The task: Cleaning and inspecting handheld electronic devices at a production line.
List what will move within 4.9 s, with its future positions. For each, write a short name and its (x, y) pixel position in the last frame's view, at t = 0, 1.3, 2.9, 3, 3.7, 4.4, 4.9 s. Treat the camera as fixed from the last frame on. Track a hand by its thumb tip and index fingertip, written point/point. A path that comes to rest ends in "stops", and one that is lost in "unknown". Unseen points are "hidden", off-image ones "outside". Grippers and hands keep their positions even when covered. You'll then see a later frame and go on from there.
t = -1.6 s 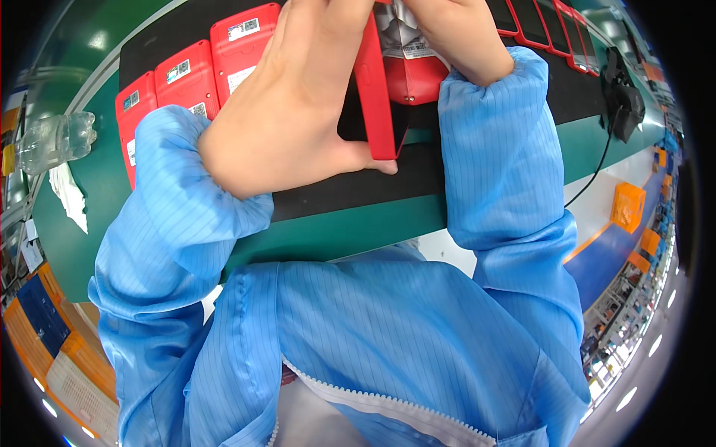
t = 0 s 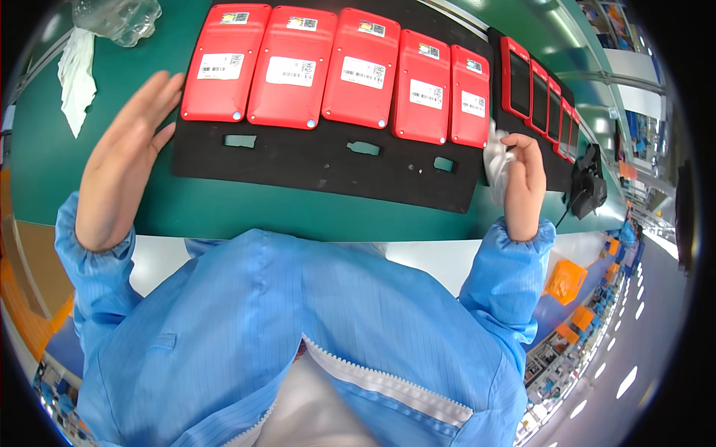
black foam tray with cutouts and red devices: (336, 112) (333, 83) outside outside outside outside outside
white wiping cloth: (497, 162) (472, 187) (437, 95) (439, 100) (438, 98) (448, 90) (507, 79)
red handheld device: (422, 87) (398, 93) outside outside outside outside outside
left hand: (136, 118)/(161, 75) (149, 64)/(172, 41) outside outside outside outside (408, 36)/outside
right hand: (512, 154)/(501, 141) (474, 145)/(485, 118) (445, 77)/(417, 56) (445, 83)/(419, 62) (436, 81)/(412, 62) (433, 86)/(411, 60) (514, 66)/(529, 45)

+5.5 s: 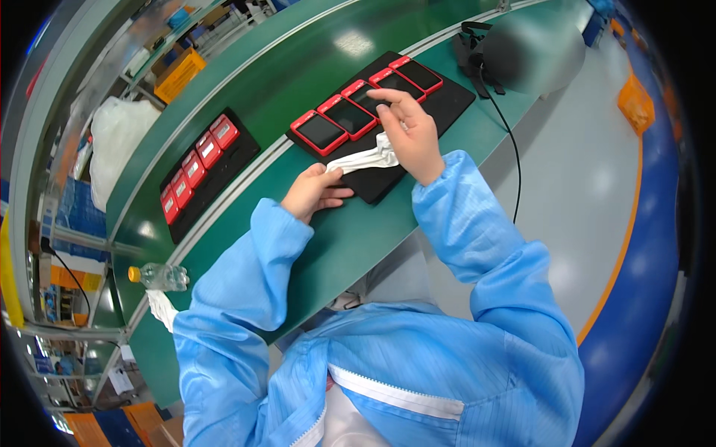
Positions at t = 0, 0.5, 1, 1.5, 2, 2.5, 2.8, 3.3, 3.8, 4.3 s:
plain black foam tray: (383, 125) (383, 125) (384, 146) (320, 248) (301, 240) (296, 235) stops
white wiping cloth: (367, 158) (445, 102) (472, 117) (410, 144) (386, 170) (354, 148) (342, 161) (330, 169) (354, 184) (343, 209)
red handheld device: (319, 133) (319, 133) (320, 149) (239, 260) (226, 253) (225, 252) (211, 245) (241, 238) (233, 231) (268, 207)
red handheld device: (347, 116) (347, 116) (349, 132) (267, 242) (248, 236) (241, 236) (241, 236) (245, 231) (248, 225) (280, 238)
red handheld device: (367, 98) (367, 98) (373, 116) (293, 223) (273, 215) (263, 217) (263, 217) (263, 217) (263, 217) (285, 243)
red handheld device: (397, 86) (397, 86) (402, 104) (322, 207) (301, 198) (284, 203) (284, 203) (284, 203) (284, 203) (308, 226)
red handheld device: (417, 75) (417, 75) (424, 87) (353, 182) (340, 167) (337, 167) (332, 171) (310, 175) (302, 196) (300, 192)
left hand: (340, 169)/(340, 173) (358, 190)/(339, 184) (341, 183)/(339, 181) (253, 307)/(254, 294) (240, 293)/(236, 289) (247, 290)/(206, 231) (228, 275)/(193, 213) (225, 245)/(213, 232) (236, 221)/(243, 217) (273, 199)/(276, 201)
right hand: (379, 108)/(371, 94) (483, 53)/(479, 26) (471, 81)/(461, 56) (397, 117)/(389, 114) (329, 127)/(326, 120) (332, 145)/(315, 126) (372, 193)/(303, 147) (340, 190)/(276, 161) (318, 180)/(316, 159) (304, 186)/(302, 191)

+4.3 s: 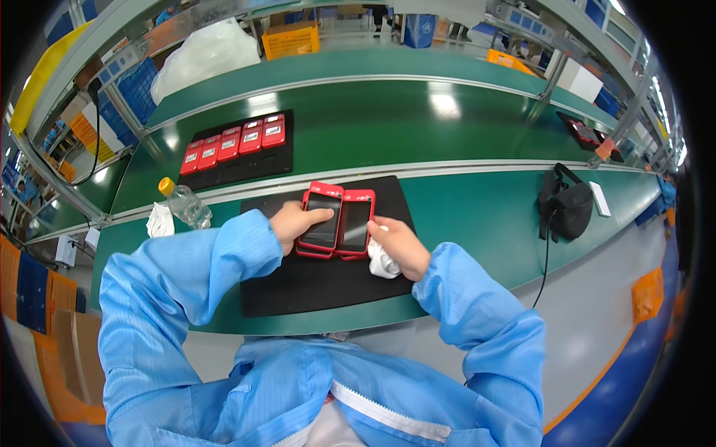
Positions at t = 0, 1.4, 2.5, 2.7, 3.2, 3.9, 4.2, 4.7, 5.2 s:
white wiping cloth: (381, 258) (363, 267) (360, 193) (315, 208) (337, 177) (336, 185) (333, 179) (330, 185) (340, 184)
red handheld device: (321, 216) (320, 229) (329, 243) (330, 246) (335, 245) (334, 249) (337, 252) (320, 254) (334, 253)
red handheld device: (315, 248) hidden (323, 225) (314, 230) (329, 228) (328, 231) (332, 233) (320, 235) (329, 234)
red handheld device: (318, 255) hidden (321, 209) (310, 214) (326, 212) (325, 215) (331, 217) (321, 219) (328, 217)
red handheld device: (352, 256) hidden (306, 181) (303, 183) (294, 187) (291, 190) (299, 188) (307, 187) (300, 188)
red handheld device: (356, 221) (342, 210) (326, 195) (316, 200) (329, 198) (327, 201) (334, 200) (324, 206) (331, 201)
left hand: (332, 213)/(329, 214) (319, 220)/(324, 211) (333, 259)/(301, 180) (330, 263)/(302, 187) (336, 260)/(305, 182) (337, 261)/(304, 185) (339, 262)/(309, 185) (335, 263)/(302, 183) (336, 266)/(307, 188)
right hand: (365, 221)/(357, 222) (349, 218)/(334, 216) (362, 192)/(358, 175) (329, 227)/(307, 216) (335, 181)/(323, 176) (343, 179)/(317, 180) (333, 183)/(320, 176) (337, 184)/(326, 182) (349, 178)/(323, 182)

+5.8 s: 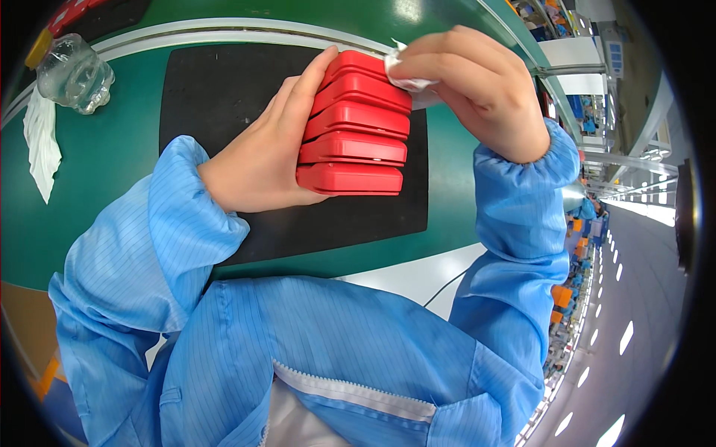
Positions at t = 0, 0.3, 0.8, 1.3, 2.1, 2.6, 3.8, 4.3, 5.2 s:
white wiping cloth: (409, 76) (381, 64) (435, 93) (457, 124) (363, 125) (379, 193) (371, 204) (424, 206) (390, 145)
red handheld device: (350, 179) (347, 174) (349, 177) (347, 180) (287, 164) (372, 169) (278, 155) (205, 153) (205, 153)
red handheld device: (354, 149) (350, 144) (356, 143) (355, 144) (285, 141) (376, 145) (305, 144) (299, 148) (266, 140)
red handheld device: (358, 120) (353, 115) (360, 116) (356, 117) (287, 122) (383, 126) (326, 134) (324, 128) (324, 128)
red handheld device: (358, 64) (339, 57) (373, 62) (374, 64) (300, 81) (384, 84) (357, 116) (408, 138) (408, 138)
red handheld device: (362, 91) (357, 86) (369, 85) (368, 87) (297, 99) (379, 101) (341, 119) (356, 132) (369, 134)
left hand: (342, 190)/(334, 54) (338, 186)/(329, 52) (339, 181)/(339, 50) (332, 176)/(341, 47) (249, 170)/(254, 74) (349, 193)/(379, 64) (267, 161)/(299, 59) (225, 142)/(267, 24) (246, 187)/(314, 75)
right hand: (428, 83)/(403, 68) (400, 62)/(374, 39) (445, 87)/(434, 70) (484, 98)/(471, 88) (341, 118)/(355, 75) (431, 130)/(401, 91) (366, 154)/(352, 131) (441, 160)/(441, 133) (384, 180)/(353, 86)

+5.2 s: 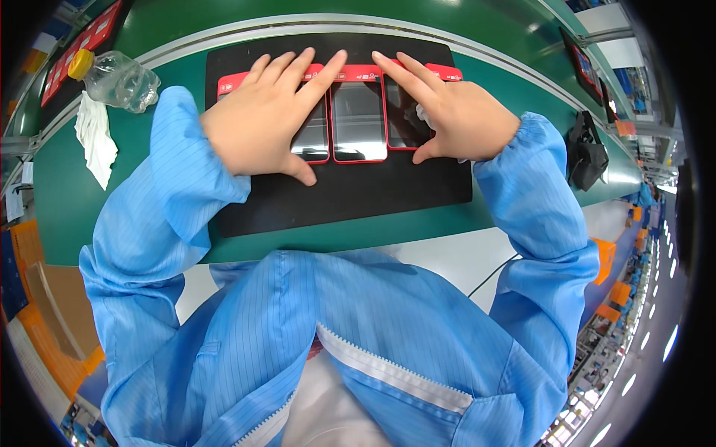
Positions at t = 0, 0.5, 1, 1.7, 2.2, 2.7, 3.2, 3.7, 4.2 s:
white wiping cloth: (426, 114) (477, 147) (355, 116) (266, 161) (281, 154) (297, 108) (250, 116) (253, 146) (243, 152)
red handheld device: (305, 117) (297, 103) stops
red handheld device: (445, 78) (449, 104) (444, 83) stops
red handheld device: (405, 106) (395, 82) stops
left hand: (293, 164)/(340, 55) (224, 186)/(221, 73) (240, 188)/(221, 67) (251, 173)/(228, 65) (250, 173)/(233, 67) (249, 172)/(238, 70) (247, 176)/(231, 71) (249, 178)/(225, 77) (247, 175)/(238, 72)
right hand: (427, 151)/(381, 62) (458, 151)/(464, 109) (375, 116)/(348, 98) (304, 171)/(254, 164) (312, 164)/(273, 149) (307, 102)/(273, 90) (276, 124)/(246, 114) (285, 156)/(246, 143) (276, 162)/(237, 148)

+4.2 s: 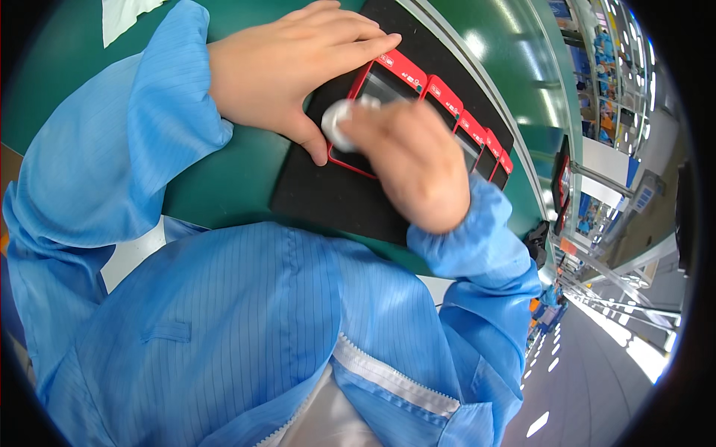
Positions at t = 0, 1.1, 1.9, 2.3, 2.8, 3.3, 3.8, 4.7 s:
white wiping cloth: (345, 123) (502, 220) (488, 197) (479, 185) (485, 201) (490, 216) (477, 205) (446, 181)
red handheld device: (375, 112) (375, 112) (362, 100) (358, 96) (372, 108) (351, 79) (401, 116) (401, 116)
red handheld device: (440, 103) (440, 103) (440, 103) (440, 103) (440, 103) (440, 103) (440, 103) (380, 107)
red handheld device: (468, 140) (468, 140) (468, 140) (468, 140) (468, 140) (468, 140) (468, 140) (453, 149)
red handheld device: (488, 154) (488, 154) (463, 162) (468, 165) (470, 165) (497, 180) stops
left hand: (301, 136)/(403, 40) (309, 166)/(422, 62) (290, 146)/(427, 40) (272, 163)/(396, 20) (303, 145)/(425, 90) (277, 132)/(363, 47) (350, 178)/(474, 98) (309, 164)/(400, 82)
right hand: (371, 158)/(351, 117) (526, 193)/(513, 190) (430, 199)/(480, 120) (446, 195)/(491, 124) (444, 191)/(486, 119) (458, 214)/(499, 173) (430, 185)/(484, 127) (411, 184)/(456, 97)

